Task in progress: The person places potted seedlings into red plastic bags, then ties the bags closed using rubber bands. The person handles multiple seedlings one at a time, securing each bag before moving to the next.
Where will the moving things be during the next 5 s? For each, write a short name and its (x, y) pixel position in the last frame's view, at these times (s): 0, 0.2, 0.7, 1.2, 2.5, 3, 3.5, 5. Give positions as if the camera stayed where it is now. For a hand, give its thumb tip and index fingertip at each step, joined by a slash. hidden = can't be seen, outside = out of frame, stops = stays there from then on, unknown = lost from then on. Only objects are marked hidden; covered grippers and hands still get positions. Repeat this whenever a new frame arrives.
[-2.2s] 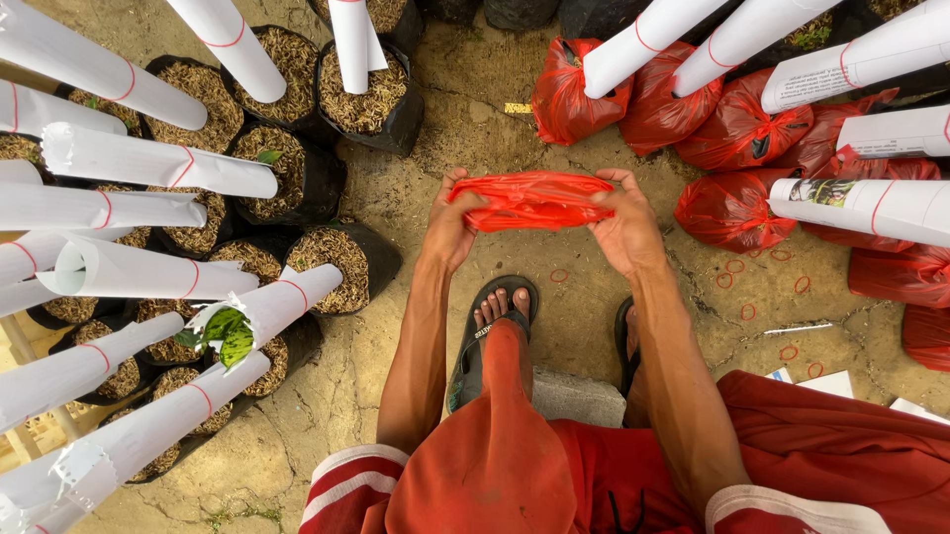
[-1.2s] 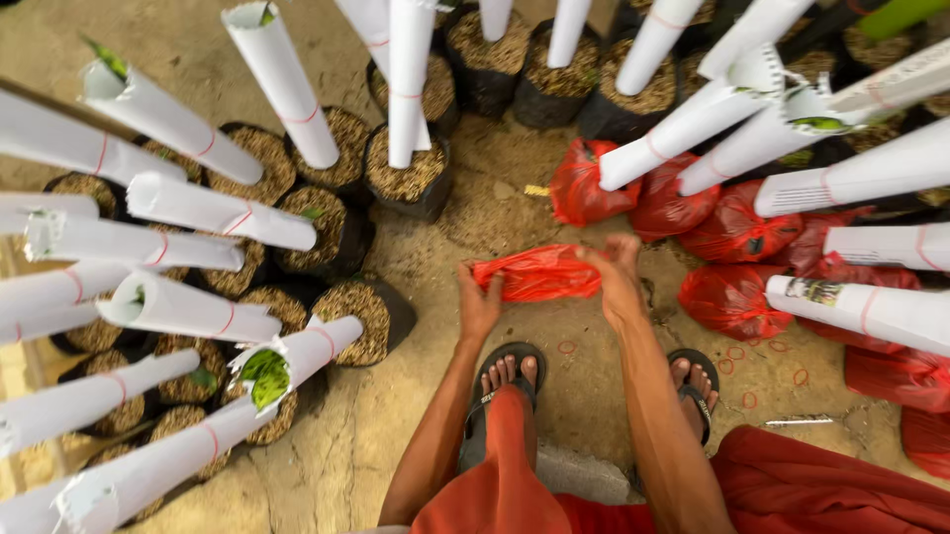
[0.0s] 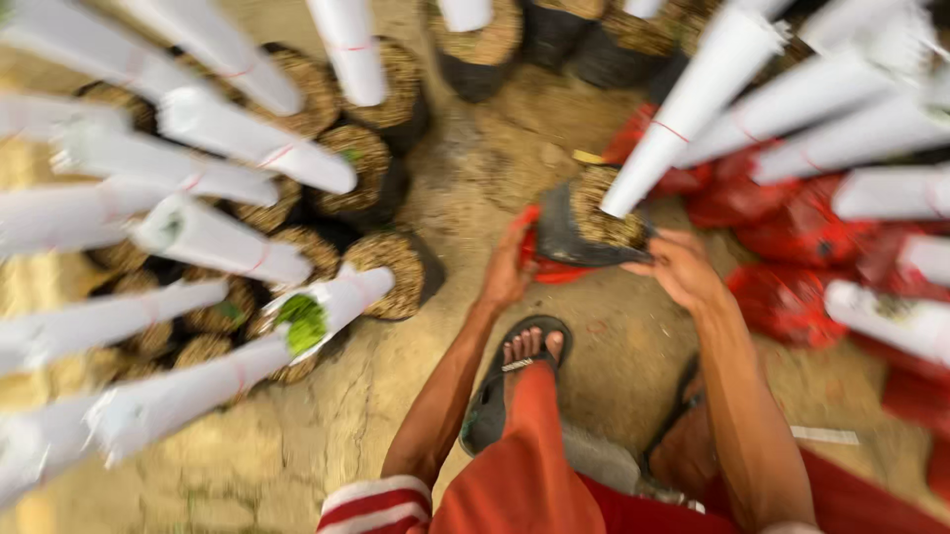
red plastic bag: (546, 264) (560, 253) (553, 253) (557, 257) (544, 208) (541, 224) (531, 234) (618, 229)
paper-wrapped seedling in black pot: (609, 208) (627, 192) (599, 221) (617, 215) (622, 184) (592, 197) (576, 205) (583, 247)
left hand: (531, 256)/(536, 206) (555, 270)/(535, 210) (553, 278)/(547, 200) (550, 277)/(550, 201) (574, 253)/(534, 185) (594, 278)/(545, 207) (536, 245)/(508, 222) (629, 204)/(596, 201)
right hand: (649, 240)/(636, 234) (642, 243)/(635, 243) (640, 252)/(626, 248) (653, 254)/(638, 252) (626, 238)/(635, 249) (582, 255)/(579, 266) (629, 222)/(628, 205) (632, 245)/(632, 244)

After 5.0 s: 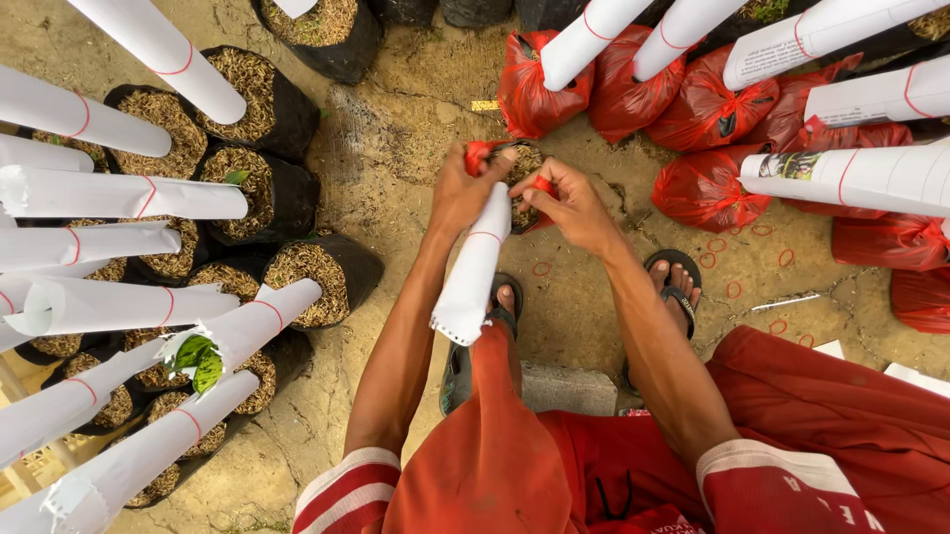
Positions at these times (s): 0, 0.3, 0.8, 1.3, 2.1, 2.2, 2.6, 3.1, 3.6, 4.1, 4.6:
red plastic bag: (512, 181) (510, 183) (519, 218) (515, 255) (518, 269) (522, 262) (517, 265) (539, 254) (544, 219) (548, 212) (550, 196)
paper-wrapped seedling in black pot: (494, 208) (531, 179) (539, 192) (541, 225) (537, 241) (536, 231) (536, 236) (545, 220) (558, 190) (542, 190) (543, 221)
left hand: (512, 153)/(484, 160) (510, 169)/(491, 139) (506, 190)/(481, 210) (523, 191)/(510, 175) (514, 218)/(513, 199) (512, 213)/(506, 199) (510, 272)/(471, 251) (509, 209)/(505, 224) (509, 185)/(504, 171) (535, 156)/(528, 145) (550, 211)/(551, 175)
right hand: (529, 192)/(530, 191) (553, 161)/(553, 154) (595, 173)/(600, 171) (566, 192)/(568, 180) (554, 222)/(563, 208) (552, 217)/(566, 206) (581, 216)/(591, 229) (589, 202)/(594, 215) (611, 184)/(619, 177) (576, 185)/(565, 157) (560, 197)/(558, 191)

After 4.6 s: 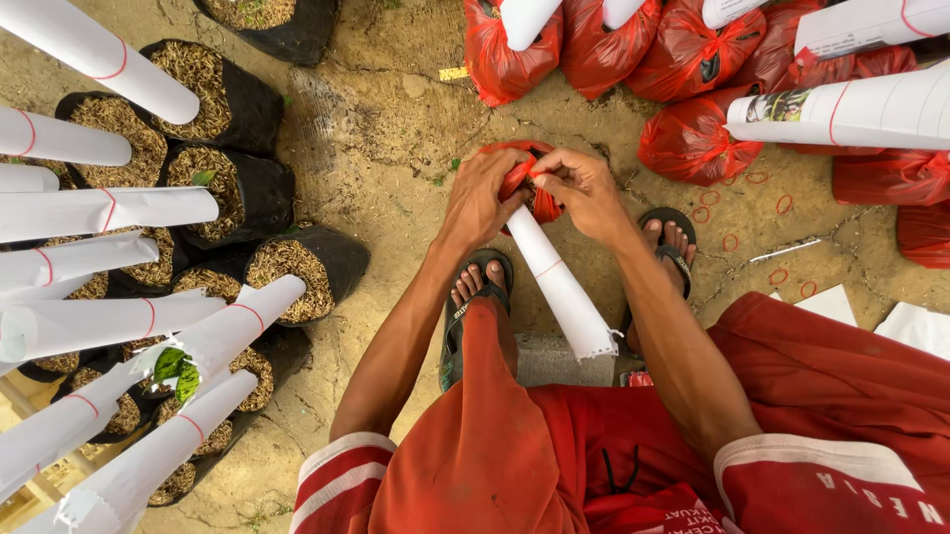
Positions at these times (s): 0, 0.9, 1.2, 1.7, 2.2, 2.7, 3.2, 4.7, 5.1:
red plastic bag: (525, 181) (505, 193) (499, 193) (515, 172) (498, 174) (506, 172) (514, 162) (492, 188) (503, 178)
paper-wrapped seedling in black pot: (520, 208) (517, 181) (510, 184) (521, 169) (512, 174) (515, 165) (522, 165) (503, 168) (506, 168)
left hand: (526, 197)/(524, 159) (496, 148)/(494, 66) (500, 152)/(504, 72) (515, 147)/(515, 93) (505, 147)/(497, 103) (515, 142)/(513, 134) (506, 133)/(495, 137) (514, 131)/(503, 129) (511, 143)/(493, 122)
right hand: (537, 181)/(534, 175) (527, 151)/(513, 147) (511, 161)/(508, 158) (525, 133)/(522, 126) (519, 135)/(527, 138) (531, 136)/(526, 143) (538, 135)/(552, 126) (516, 144)/(520, 121) (518, 128)/(519, 125)

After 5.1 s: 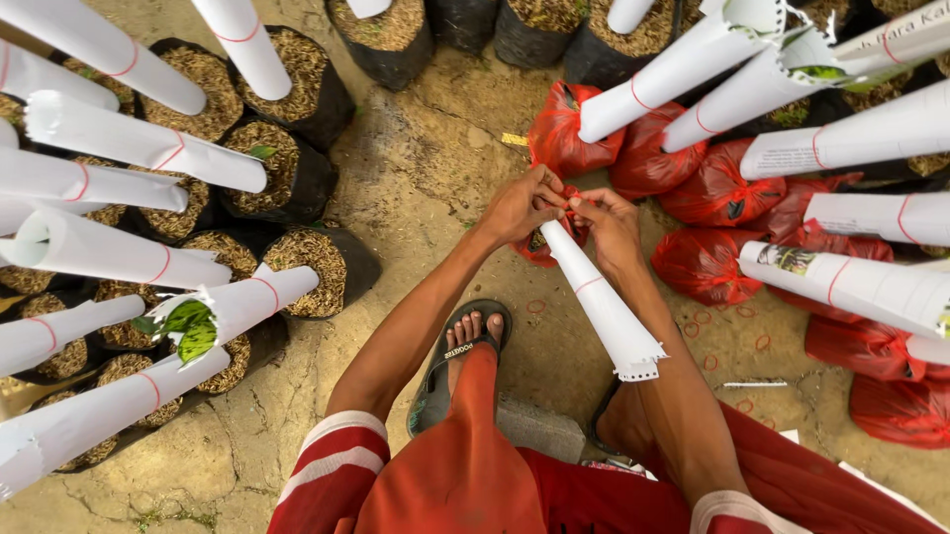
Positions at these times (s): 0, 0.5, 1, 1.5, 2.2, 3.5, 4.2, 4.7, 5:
red plastic bag: (546, 237) (547, 230) (548, 231) (546, 231) (555, 228) (600, 241) (655, 265) (625, 281) (633, 267)
paper-wrapped seedling in black pot: (552, 230) (559, 225) (561, 229) (555, 227) (563, 222) (634, 239) (631, 248) (635, 260) (641, 254)
left hand: (566, 210)/(555, 187) (559, 208)/(548, 176) (558, 206)/(554, 176) (556, 205)/(551, 181) (562, 210)/(562, 206) (543, 202)/(532, 220) (625, 262)/(623, 235) (621, 271)/(616, 232) (613, 273)/(624, 221)
right hand: (573, 199)/(574, 197) (579, 209)/(575, 203) (573, 203)/(573, 202) (565, 208)/(561, 213) (570, 211)/(566, 207) (580, 232)/(617, 219) (568, 267)/(585, 243) (580, 277)/(621, 260) (582, 281)/(569, 288)

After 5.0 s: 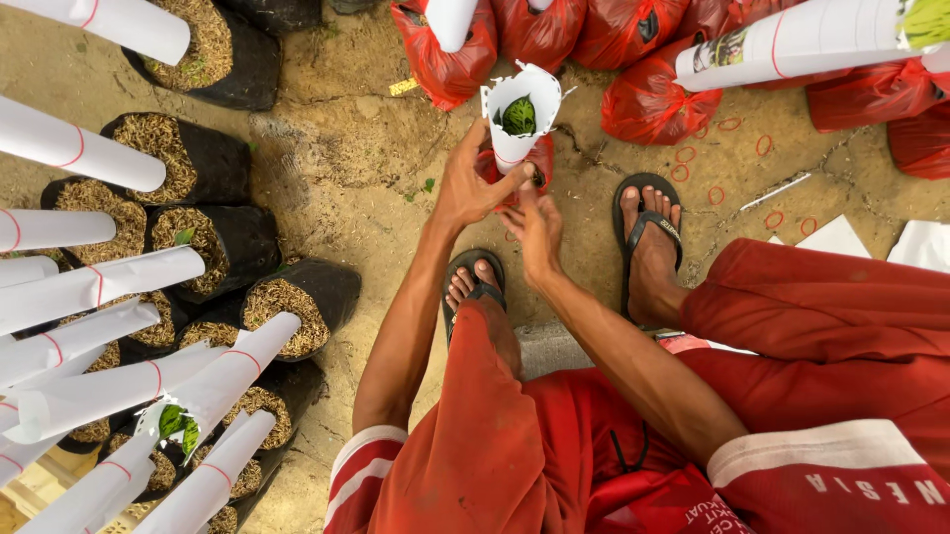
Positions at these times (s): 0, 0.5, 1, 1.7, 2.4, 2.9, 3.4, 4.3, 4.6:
red plastic bag: (522, 163) (513, 162) (552, 126) (576, 100) stops
paper-wrapped seedling in black pot: (515, 148) (509, 148) (557, 115) (608, 100) stops
stacked packs of red bags: hidden hidden hidden hidden (832, 456) (832, 456) (832, 456) (920, 416) (948, 377)
left hand: (530, 172)/(512, 114) (520, 180)/(499, 127) (550, 172)/(506, 95) (421, 167)/(429, 160) (544, 130)/(553, 117) (697, 159)/(695, 147) (733, 182)/(732, 169) (661, 162)/(659, 149) (649, 155)/(648, 146)
right hand: (527, 191)/(523, 203) (529, 177)/(516, 181) (577, 158)/(578, 163) (526, 180)/(522, 189) (589, 170)/(612, 151) (822, 356)/(810, 361) (664, 377)/(695, 415) outside outside

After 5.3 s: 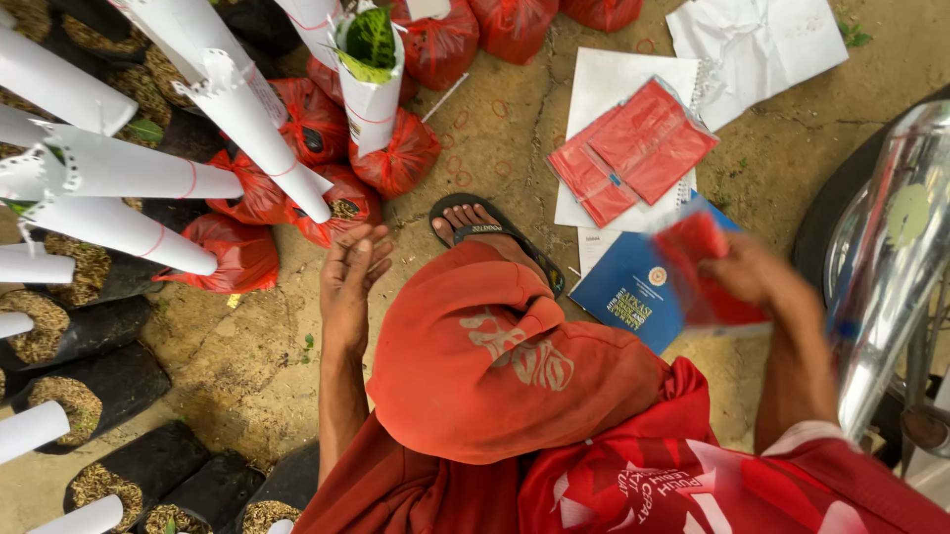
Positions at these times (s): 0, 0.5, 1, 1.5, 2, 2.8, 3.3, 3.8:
clear packet of red bags: (707, 271) (428, 158) (292, 277) (291, 326) (288, 333) (280, 316) (297, 314) (284, 308)
left hand: (366, 243)/(371, 229) (378, 221)/(343, 173) (337, 266)/(332, 251) (295, 291)/(303, 282) (303, 280)/(313, 289) (332, 282)/(331, 301) (338, 285)/(304, 273) (277, 328)/(286, 331)
right hand: (699, 268)/(687, 252) (489, 158)/(471, 138) (329, 247)/(328, 235) (309, 293)/(301, 272) (319, 299)/(308, 283) (321, 283)/(318, 278) (325, 272)/(318, 274) (324, 234)/(318, 245)

